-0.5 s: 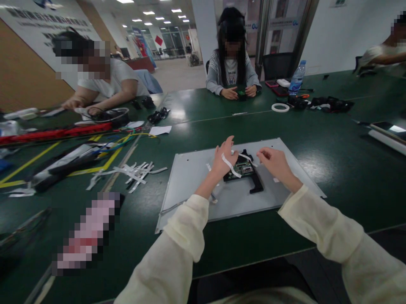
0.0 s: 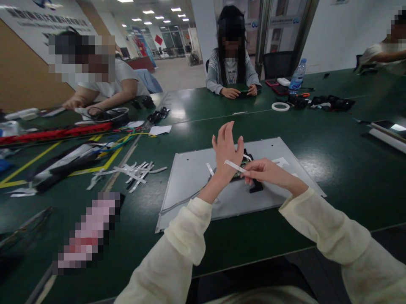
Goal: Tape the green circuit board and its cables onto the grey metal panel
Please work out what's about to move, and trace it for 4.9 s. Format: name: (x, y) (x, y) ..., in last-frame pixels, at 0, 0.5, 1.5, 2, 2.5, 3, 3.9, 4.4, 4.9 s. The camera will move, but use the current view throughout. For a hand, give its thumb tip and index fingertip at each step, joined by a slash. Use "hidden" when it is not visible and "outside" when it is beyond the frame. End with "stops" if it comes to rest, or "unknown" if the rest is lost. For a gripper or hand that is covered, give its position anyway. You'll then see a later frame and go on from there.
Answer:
white tape strip: (236, 166) (251, 172) (259, 177) (259, 177) (260, 176) (258, 178) stops
left hand: (240, 138)/(236, 122) (258, 169)/(257, 176) (246, 186)/(246, 190) unknown
right hand: (246, 174)/(242, 177) (261, 170)/(265, 177) (265, 177)/(270, 183) (261, 176)/(267, 180) (261, 176)/(269, 177) (261, 176)/(269, 178) (270, 173)/(275, 177) (263, 174)/(269, 179) (264, 174)/(270, 179)

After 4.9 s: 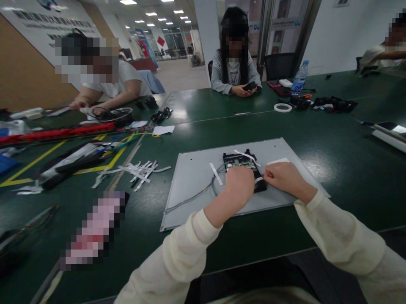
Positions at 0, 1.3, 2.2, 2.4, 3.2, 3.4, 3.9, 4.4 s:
grey metal panel: (242, 180) (242, 180) (242, 180) (242, 180) (243, 174) (248, 170) (278, 151) (310, 147)
green circuit board in black bracket with cables: (241, 165) (241, 165) (241, 165) (241, 165) (240, 165) (241, 161) (273, 141) (303, 137)
white tape strip: (246, 155) (246, 155) (246, 155) (246, 155) (246, 153) (248, 149) (281, 136) hidden
right hand: (267, 174)/(272, 179) (266, 175)/(272, 179) (266, 174)/(271, 179) (265, 171)/(269, 175) (249, 210)/(237, 182) (247, 202)/(239, 175) (256, 162)/(264, 147) (277, 145)/(293, 137)

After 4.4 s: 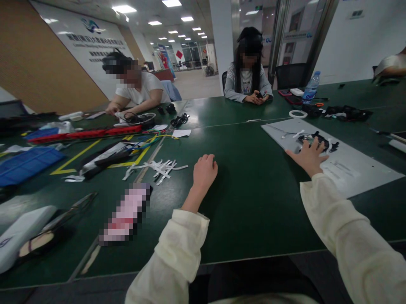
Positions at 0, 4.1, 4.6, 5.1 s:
pile of white paper strips: (161, 168) (143, 168) stops
left hand: (215, 163)/(215, 158) (161, 165)/(147, 156) (162, 161)/(159, 157) (162, 156)/(165, 152)
right hand: (288, 149)/(305, 142) (314, 145)/(315, 142) (320, 144)/(324, 140) (341, 142)/(341, 143)

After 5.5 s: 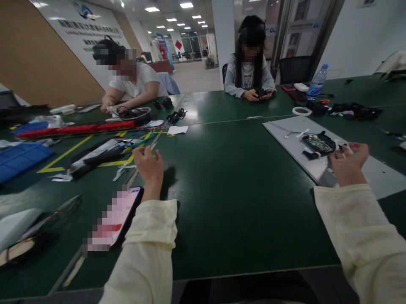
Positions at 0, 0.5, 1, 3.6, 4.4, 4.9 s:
green circuit board in black bracket with cables: (318, 144) (318, 144) (318, 144) (316, 139) (320, 123) (250, 161)
white tape strip: (345, 150) (341, 152) (340, 152) hidden hidden (310, 154)
white tape strip: hidden hidden hidden (336, 139) (337, 120) (261, 147)
left hand: (157, 153)/(153, 146) (154, 157)/(156, 152) (152, 158)/(155, 155) (168, 156)/(173, 153) (168, 156)/(172, 153) (184, 149)/(185, 146)
right hand: (354, 145)/(351, 146) (346, 146)/(346, 146) (345, 146)/(344, 146) (318, 143)/(331, 142) (329, 134)/(334, 132) (264, 164)/(264, 158)

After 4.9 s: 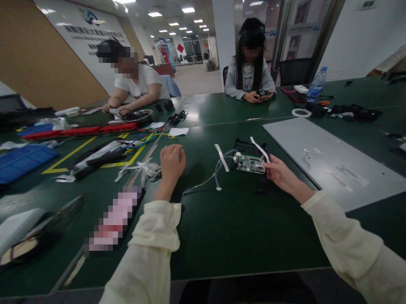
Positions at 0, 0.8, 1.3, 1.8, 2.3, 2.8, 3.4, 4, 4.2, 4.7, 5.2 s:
green circuit board in black bracket with cables: (249, 163) (244, 169) (245, 171) stops
white tape strip: (308, 155) (308, 155) (308, 155) (309, 155) (310, 154) (294, 139) (199, 194) (208, 193) (210, 193) (216, 194) (218, 192)
white tape strip: (259, 149) (254, 153) (253, 155) (252, 162) stops
left hand: (183, 151)/(185, 148) (220, 163)/(222, 163) (220, 162)/(223, 163) (221, 167)/(220, 161) (219, 166)/(218, 160) (211, 162)/(209, 153) unknown
right hand: (262, 166)/(263, 159) (257, 170)/(256, 163) (255, 170)/(254, 160) (295, 147)/(299, 137) (315, 152)/(312, 147) (303, 142)/(301, 137) (218, 192)/(209, 190) (219, 201)/(215, 200) (218, 201)/(216, 201) (219, 205)/(216, 201) (266, 151)/(265, 145)

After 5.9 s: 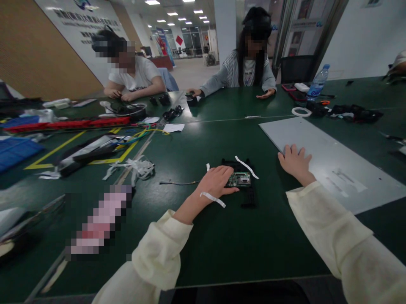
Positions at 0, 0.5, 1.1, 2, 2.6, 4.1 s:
grey metal panel: (324, 157) (311, 160) (292, 169) (268, 185) (244, 186) (242, 187)
green circuit board in black bracket with cables: (239, 179) (239, 180) (236, 168) (230, 160) (242, 174) (240, 177)
white tape strip: (247, 166) (248, 167) (244, 153) (238, 142) (249, 160) (250, 165)
left hand: (239, 189)/(235, 172) (238, 190)/(237, 169) (234, 182)/(232, 159) (230, 173)/(224, 151) (243, 187)/(239, 168) (216, 161)/(221, 156)
right hand: (281, 152)/(287, 147) (271, 161)/(276, 152) (260, 180)/(261, 165) (246, 234)/(232, 206) (250, 268)/(225, 246) (261, 165)/(255, 159)

